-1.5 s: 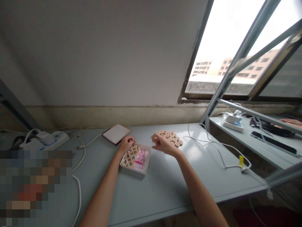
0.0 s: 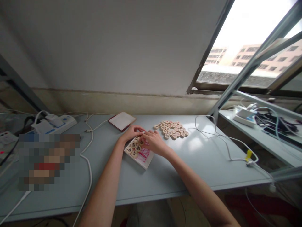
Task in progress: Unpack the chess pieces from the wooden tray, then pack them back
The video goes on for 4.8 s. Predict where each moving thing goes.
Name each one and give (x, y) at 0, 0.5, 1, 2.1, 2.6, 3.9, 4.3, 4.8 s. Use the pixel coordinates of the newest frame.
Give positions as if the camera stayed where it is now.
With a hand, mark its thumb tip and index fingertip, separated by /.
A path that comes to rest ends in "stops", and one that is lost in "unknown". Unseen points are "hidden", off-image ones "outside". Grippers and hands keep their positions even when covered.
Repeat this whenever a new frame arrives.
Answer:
round wooden chess piece: (142, 141) (157, 131) hidden hidden hidden hidden hidden hidden
round wooden chess piece: hidden (138, 149) (138, 146) (158, 132) hidden hidden hidden hidden
round wooden chess piece: hidden hidden hidden (134, 154) (135, 153) (163, 135) hidden hidden
round wooden chess piece: hidden hidden hidden hidden hidden (141, 140) (141, 136) (153, 127)
right hand: (143, 146)/(141, 141) (155, 133)/(155, 130) (141, 155)/(138, 147) (158, 135)/(155, 126) (143, 155)/(139, 147) (162, 138)/(159, 136) (142, 143)/(139, 138) (150, 130)/(150, 127)

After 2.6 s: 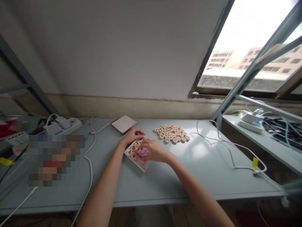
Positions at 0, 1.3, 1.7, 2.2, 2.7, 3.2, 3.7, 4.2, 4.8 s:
round wooden chess piece: (134, 156) (163, 139) hidden hidden hidden hidden hidden hidden hidden
round wooden chess piece: hidden (140, 143) (141, 139) (152, 130) hidden hidden hidden hidden hidden
round wooden chess piece: hidden hidden hidden (136, 146) (136, 146) (138, 143) (147, 137) (154, 134) hidden
left hand: (145, 137)/(145, 136) (142, 139)/(145, 136) (140, 137)/(143, 136) stops
right hand: (142, 158)/(138, 150) (162, 141)/(159, 140) (142, 146)/(138, 141) (150, 133)/(150, 130) (143, 148)/(139, 144) (139, 146)/(138, 142) (146, 142)/(146, 137) (155, 137)/(152, 135) (135, 153)/(135, 149)

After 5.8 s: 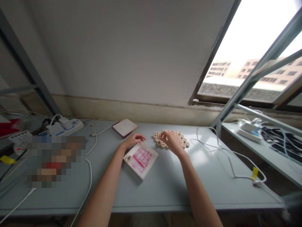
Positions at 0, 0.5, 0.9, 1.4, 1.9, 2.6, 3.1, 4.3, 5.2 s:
shallow square tray: (141, 160) (141, 161) (138, 164) (142, 160) (140, 159) (141, 164) (141, 161) (141, 156) (147, 156)
folded pink-lined chessboard sheet: (142, 159) (142, 159) (142, 159) (142, 159) (142, 159) (143, 160) (160, 172) (149, 153) (146, 152)
round wooden chess piece: (128, 158) (128, 158) (128, 158) (157, 143) hidden hidden hidden hidden hidden
left hand: (140, 143)/(146, 141) (140, 143)/(145, 142) (141, 143)/(143, 144) (141, 142)/(143, 143) (140, 142)/(144, 142) (139, 142)/(142, 144) (139, 141)/(142, 143) (137, 128)/(140, 127) (145, 147)/(146, 143)
right hand: (160, 138)/(161, 139) (158, 145)/(159, 143) (139, 159)/(136, 151) (154, 147)/(154, 143) (152, 150)/(149, 146) (145, 163)/(144, 153) (157, 164)/(157, 161) (159, 146)/(161, 147) (148, 147)/(147, 145)

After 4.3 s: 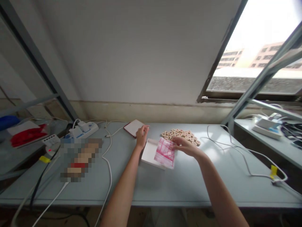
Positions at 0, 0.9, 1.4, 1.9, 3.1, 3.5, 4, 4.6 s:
shallow square tray: (155, 154) (160, 155) (160, 154) (160, 158) (162, 160) (162, 161) (161, 162) (164, 158)
folded pink-lined chessboard sheet: (165, 153) (164, 150) (174, 156) stops
round wooden chess piece: hidden hidden (173, 142) (161, 145) (156, 145) stops
round wooden chess piece: hidden hidden hidden hidden (172, 141) (167, 143) (161, 147) (160, 146)
left hand: (148, 128)/(150, 128) (157, 146)/(157, 142) (157, 145)/(157, 135) (156, 144)/(154, 144) (157, 149)/(157, 146) (157, 156)/(161, 144) (158, 153)/(160, 146) (160, 151)/(160, 146)
right hand: (171, 146)/(173, 146) (159, 146)/(158, 144) (172, 148)/(169, 144) (159, 150)/(158, 145) (170, 143)/(170, 139) (164, 147)/(164, 144) (160, 151)/(159, 147) (169, 141)/(166, 135)

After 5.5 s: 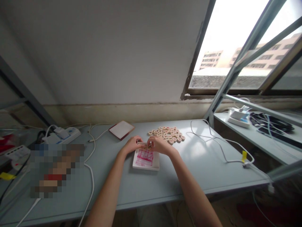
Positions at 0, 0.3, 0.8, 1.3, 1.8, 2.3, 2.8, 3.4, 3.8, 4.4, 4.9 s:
shallow square tray: (146, 158) (146, 158) (147, 154) (148, 152) stops
round wooden chess piece: hidden hidden hidden (158, 137) (153, 141) stops
round wooden chess piece: hidden hidden hidden hidden hidden hidden (160, 136) (144, 144) (138, 149) hidden hidden
round wooden chess piece: hidden hidden hidden hidden hidden hidden hidden hidden (166, 141) (143, 147) (142, 149)
left hand: (145, 147)/(143, 144) (145, 147)/(143, 145) (142, 142)/(141, 143) (143, 140)/(141, 141) (142, 139)/(141, 140) (142, 139)/(141, 142) (142, 138)/(142, 140) (144, 143)/(145, 137) (143, 146)/(145, 138) (143, 142)/(146, 139) (144, 146)/(146, 138)
right hand: (151, 149)/(148, 147) (148, 149)/(147, 149) (158, 138)/(158, 136) (157, 138)/(158, 137) (152, 143)/(152, 140) (153, 140)/(154, 141) (158, 139)/(159, 136) (146, 145)/(146, 144) (168, 145)/(166, 142) (144, 149)/(143, 145) (158, 137)/(158, 136)

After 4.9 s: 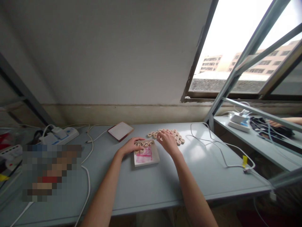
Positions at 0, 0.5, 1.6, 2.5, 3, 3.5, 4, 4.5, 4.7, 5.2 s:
round wooden chess piece: (159, 139) (154, 141) (147, 149) (147, 149) (147, 149) (147, 149) (147, 149) (147, 149) hidden hidden
round wooden chess piece: hidden hidden (158, 140) (152, 148) (152, 148) (152, 148) (152, 148) (152, 148) hidden hidden
round wooden chess piece: hidden hidden hidden hidden (160, 140) (138, 153) (136, 156) (136, 156) (136, 156) hidden
round wooden chess piece: hidden hidden hidden hidden hidden hidden hidden (160, 138) (153, 141) (143, 152)
left hand: (143, 148)/(145, 140) (143, 149)/(145, 140) (147, 147)/(147, 141) (146, 144)/(147, 141) (142, 140)/(141, 142) stops
right hand: (157, 139)/(158, 138) (155, 142)/(155, 139) (156, 140)/(157, 138) (158, 138)/(157, 135) (158, 140)/(159, 138) (138, 158)/(135, 155) (160, 137)/(159, 131) (160, 139)/(160, 138) (154, 142)/(154, 139) (144, 155)/(142, 154)

